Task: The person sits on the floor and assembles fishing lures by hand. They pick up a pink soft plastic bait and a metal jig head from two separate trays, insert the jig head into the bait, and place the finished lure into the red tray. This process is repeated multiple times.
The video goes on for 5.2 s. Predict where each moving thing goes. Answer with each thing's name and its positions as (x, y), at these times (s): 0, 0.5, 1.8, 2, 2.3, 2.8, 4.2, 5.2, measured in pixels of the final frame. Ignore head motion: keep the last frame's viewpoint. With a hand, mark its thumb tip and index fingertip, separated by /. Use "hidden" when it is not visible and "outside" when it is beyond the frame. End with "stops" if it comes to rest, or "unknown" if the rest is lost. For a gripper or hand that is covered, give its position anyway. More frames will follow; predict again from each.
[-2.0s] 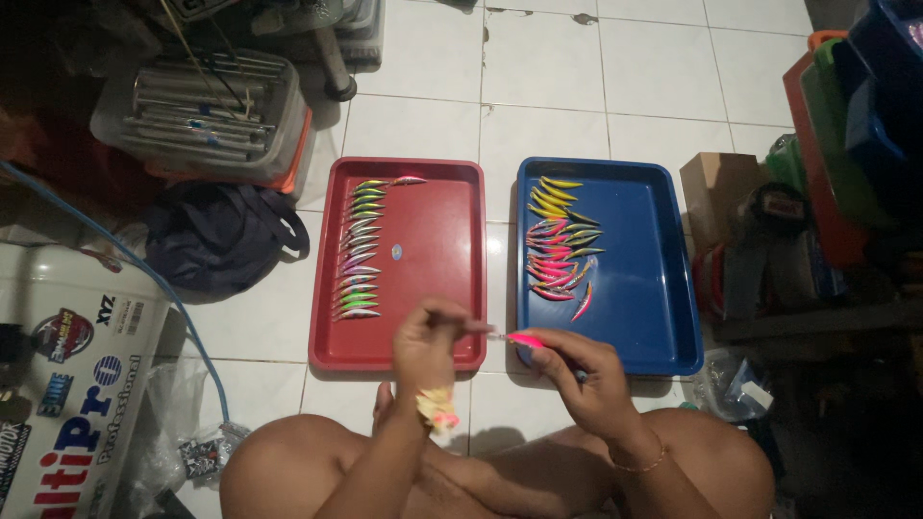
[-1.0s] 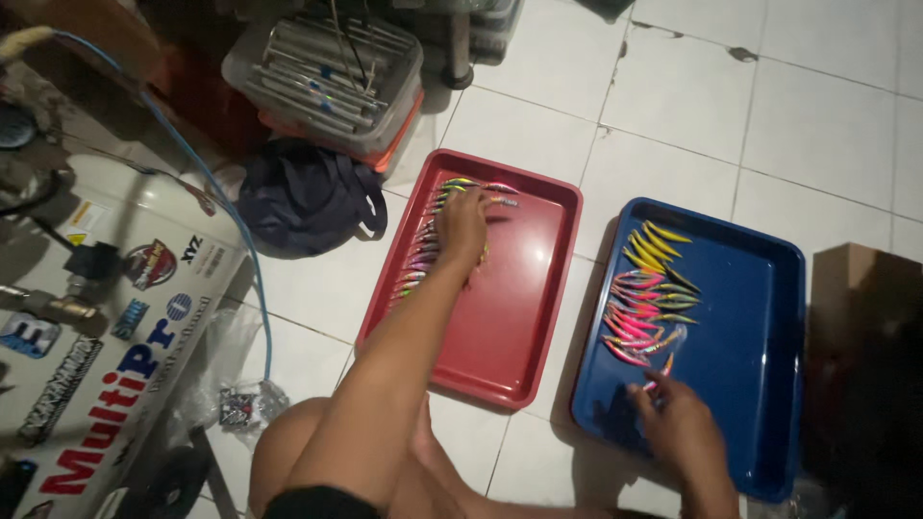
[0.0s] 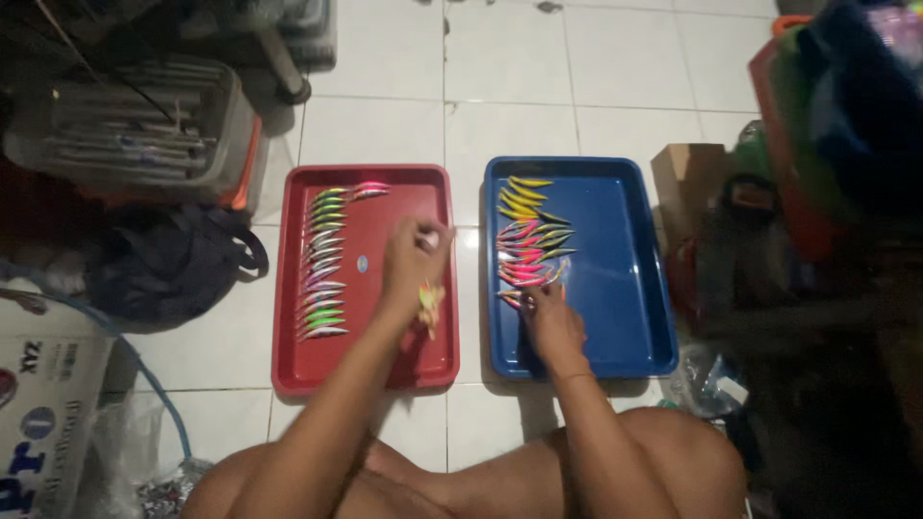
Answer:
pink and silver fishing lure: hidden (511, 323) (480, 396) (479, 397) (479, 403) (476, 380) (459, 376) (439, 357)
small blue-handled tool: (526, 303) hidden hidden hidden hidden hidden (509, 398) (513, 377)
strip of masking tape: hidden hidden (485, 350) (486, 351) (488, 353) (493, 357) (473, 358) (472, 379)
left hand: (453, 235)/(438, 235) (459, 347)/(462, 347) (474, 373)/(495, 376) (473, 373)/(494, 378) (477, 377)/(495, 383) (484, 388)/(483, 378) (465, 371)/(466, 370) (445, 358)/(442, 324)
right hand: (525, 313)/(522, 295) (508, 338)/(520, 334) (498, 362)/(491, 361) (499, 366)/(491, 365) (498, 366)/(491, 367) (500, 366)/(502, 374) (482, 371)/(489, 359) (479, 369)/(473, 370)

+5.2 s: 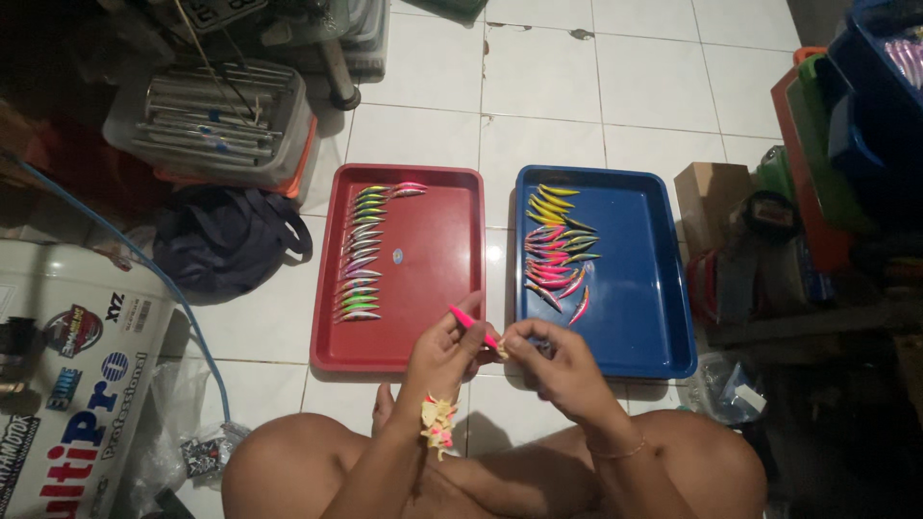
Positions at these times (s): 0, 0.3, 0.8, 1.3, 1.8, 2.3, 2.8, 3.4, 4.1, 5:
pink and silver fishing lure: (473, 326) (474, 324) (469, 324) (476, 332) (502, 338) (504, 344) (506, 351) (503, 336) (454, 316) (466, 300)
small blue-handled tool: (541, 346) (548, 343) (536, 347) (531, 350) (525, 353) (571, 320) (565, 340) (569, 335) hidden hidden
strip of masking tape: (502, 347) (505, 343) (495, 350) (513, 325) (522, 322) (561, 303) (522, 353) (523, 333) (410, 385) hidden
left hand: (479, 326)/(475, 300) (479, 323)/(470, 292) (489, 331)/(480, 303) (490, 335)/(496, 322) (507, 348)/(522, 342) (515, 356)/(533, 337) (503, 348)/(518, 348) (505, 341)/(512, 324) (422, 300)/(432, 309) (437, 305)/(444, 307)
right hand: (510, 337)/(503, 339) (516, 333)/(505, 344) (500, 351)/(500, 356) (519, 326)/(518, 342) (531, 315)/(526, 320) (570, 294)/(559, 308) (527, 336)/(521, 336) (540, 315)/(526, 323) (407, 433)/(415, 400) (449, 386)/(457, 384)

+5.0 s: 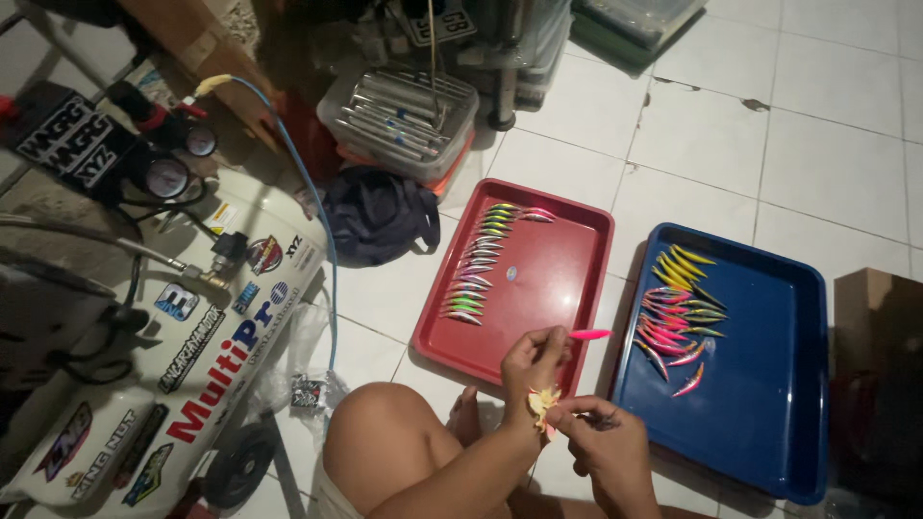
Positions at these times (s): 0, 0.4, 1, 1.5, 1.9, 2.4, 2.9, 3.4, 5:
pink and silver fishing lure: (588, 334) (600, 356) (598, 355) (590, 345) (611, 366) (597, 370) (611, 373) (622, 376) (536, 225)
small blue-handled tool: hidden (642, 404) (609, 425) (624, 430) (637, 414) (636, 420) (649, 422) (665, 423) hidden
left hand: (559, 330)/(563, 334) (562, 327)/(573, 339) (564, 331)/(569, 345) (553, 326)/(558, 333) (594, 345)/(607, 355) (571, 344)/(579, 341) (586, 346)/(604, 346) (591, 342)/(596, 356) (527, 221)/(519, 217)
right hand: (551, 411)/(559, 412) (602, 392)/(601, 392) (565, 401)/(562, 403) (577, 403)/(576, 388) (613, 384)/(608, 358) (601, 386)/(597, 361) (616, 387)/(607, 368) (628, 391)/(618, 372) (647, 347)/(649, 339)

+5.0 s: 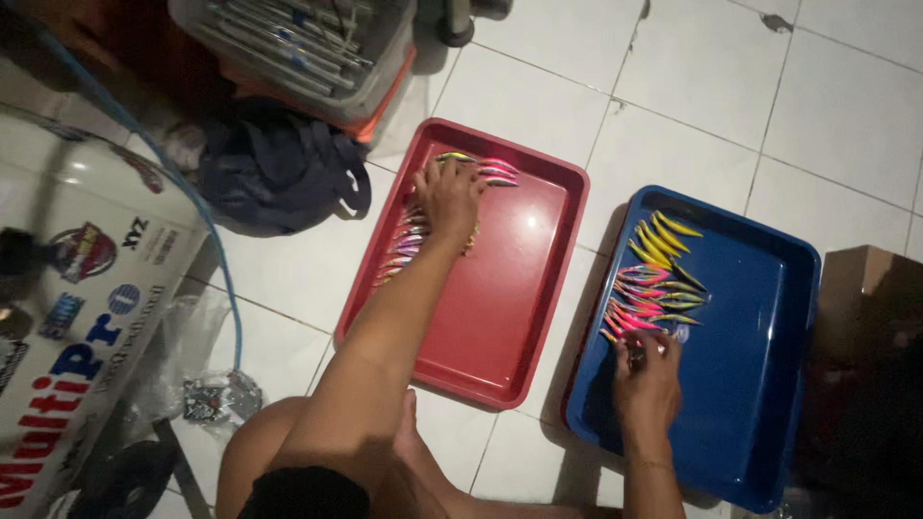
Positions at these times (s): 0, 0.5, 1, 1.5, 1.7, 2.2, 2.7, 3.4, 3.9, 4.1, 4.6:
pink and silver fishing lure: (622, 346) (618, 382) (614, 436) (598, 468) (600, 475) (602, 468) (611, 451) (613, 474) (581, 463) (563, 427) (571, 407)
strip of masking tape: hidden hidden hidden (631, 441) (636, 448) (639, 450) (647, 447) (655, 481) (643, 459) (622, 454) (595, 465)
left hand: (486, 178)/(477, 173) (574, 257)/(541, 239) (617, 445)/(622, 442) (604, 450)/(621, 459) (607, 456)/(622, 471) (618, 469)/(627, 473) (623, 479)/(627, 463) outside/(642, 492) (620, 484)/(614, 470) (594, 438)/(581, 421) (587, 423)/(599, 396)
right hand: (621, 346)/(624, 336) (620, 352)/(630, 356) (636, 432)/(646, 436) (673, 477)/(663, 471) (667, 481)/(652, 467) (663, 477)/(648, 459) (657, 485)/(646, 457) (659, 487)/(652, 496) (655, 485)/(673, 462) (650, 500)/(647, 482) (609, 462)/(598, 468)

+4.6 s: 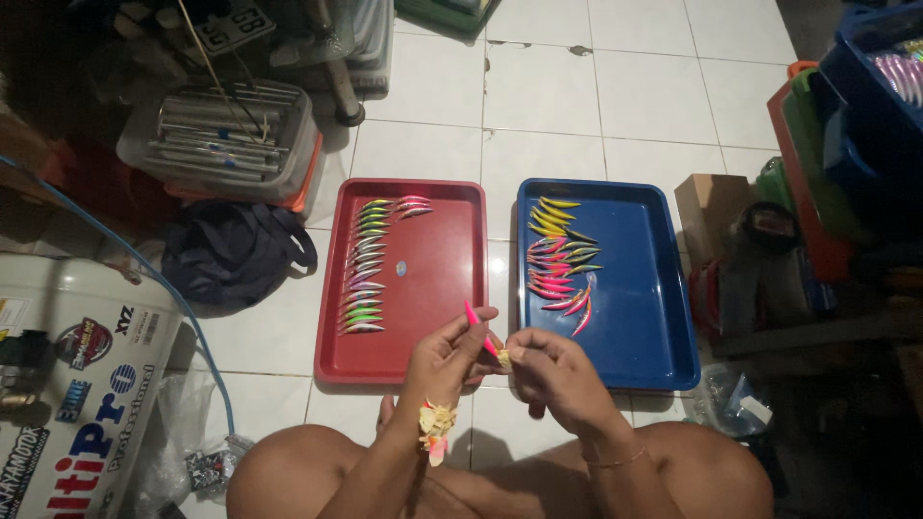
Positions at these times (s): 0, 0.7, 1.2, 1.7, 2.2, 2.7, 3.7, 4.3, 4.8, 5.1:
pink and silver fishing lure: (482, 330) (473, 328) (482, 333) (472, 333) (480, 336) (502, 346) (449, 333) (490, 367) (508, 348) (501, 355)
small blue-handled tool: hidden (544, 361) (555, 354) (556, 359) (559, 364) (584, 342) (528, 404) (558, 377) (569, 357) (568, 360)
strip of masking tape: (503, 356) (495, 357) (499, 359) (503, 346) (529, 325) (534, 328) hidden hidden hidden hidden
left hand: (483, 325)/(495, 313) (492, 339)/(491, 323) (495, 344)/(498, 330) (494, 337)/(496, 329) (495, 337)/(502, 322) (506, 348)/(512, 345) (474, 328)/(461, 303) (512, 361)/(512, 341) (511, 353)/(514, 335) (493, 345)/(509, 337)
right hand: (510, 349)/(507, 359) (499, 361)/(500, 362) (503, 363)/(504, 368) (513, 346)/(513, 351) (537, 325)/(535, 337) (549, 321)/(546, 323) (475, 404)/(469, 384) (522, 341)/(524, 336) (537, 336)/(533, 338) (537, 339)/(533, 341)

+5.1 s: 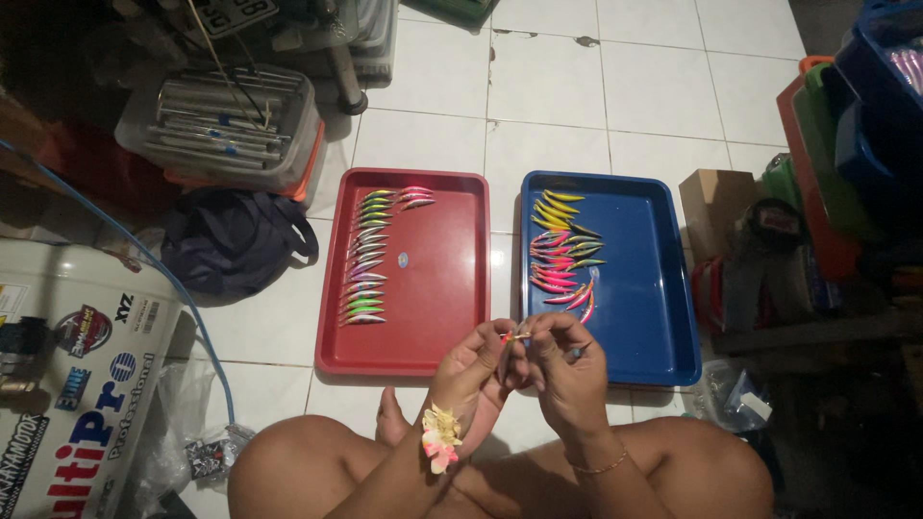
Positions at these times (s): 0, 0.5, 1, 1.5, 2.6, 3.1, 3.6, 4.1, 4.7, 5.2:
pink and silver fishing lure: (505, 349) (491, 320) (513, 323) (508, 333) (500, 346) (501, 336) (498, 338) (506, 334) stops
small blue-handled tool: (573, 355) (526, 408) (517, 394) (560, 368) (546, 399) (551, 394) (555, 390) (559, 385) (562, 381) (560, 377)
left hand: (497, 338)/(513, 330) (485, 323)/(487, 305) (480, 318)/(488, 313) (492, 325)/(500, 316) (480, 331)/(483, 320) (464, 318)/(444, 303) (467, 319)/(477, 319) (460, 321)/(467, 311) (471, 327)/(477, 315) (481, 325)/(482, 318)
right hand: (542, 333)/(537, 335) (475, 407)/(475, 408) (461, 401)/(481, 356) (521, 342)/(510, 331) (506, 362)/(505, 338) (508, 354)/(515, 336) (511, 360)/(504, 345) (519, 350)/(521, 336) stops

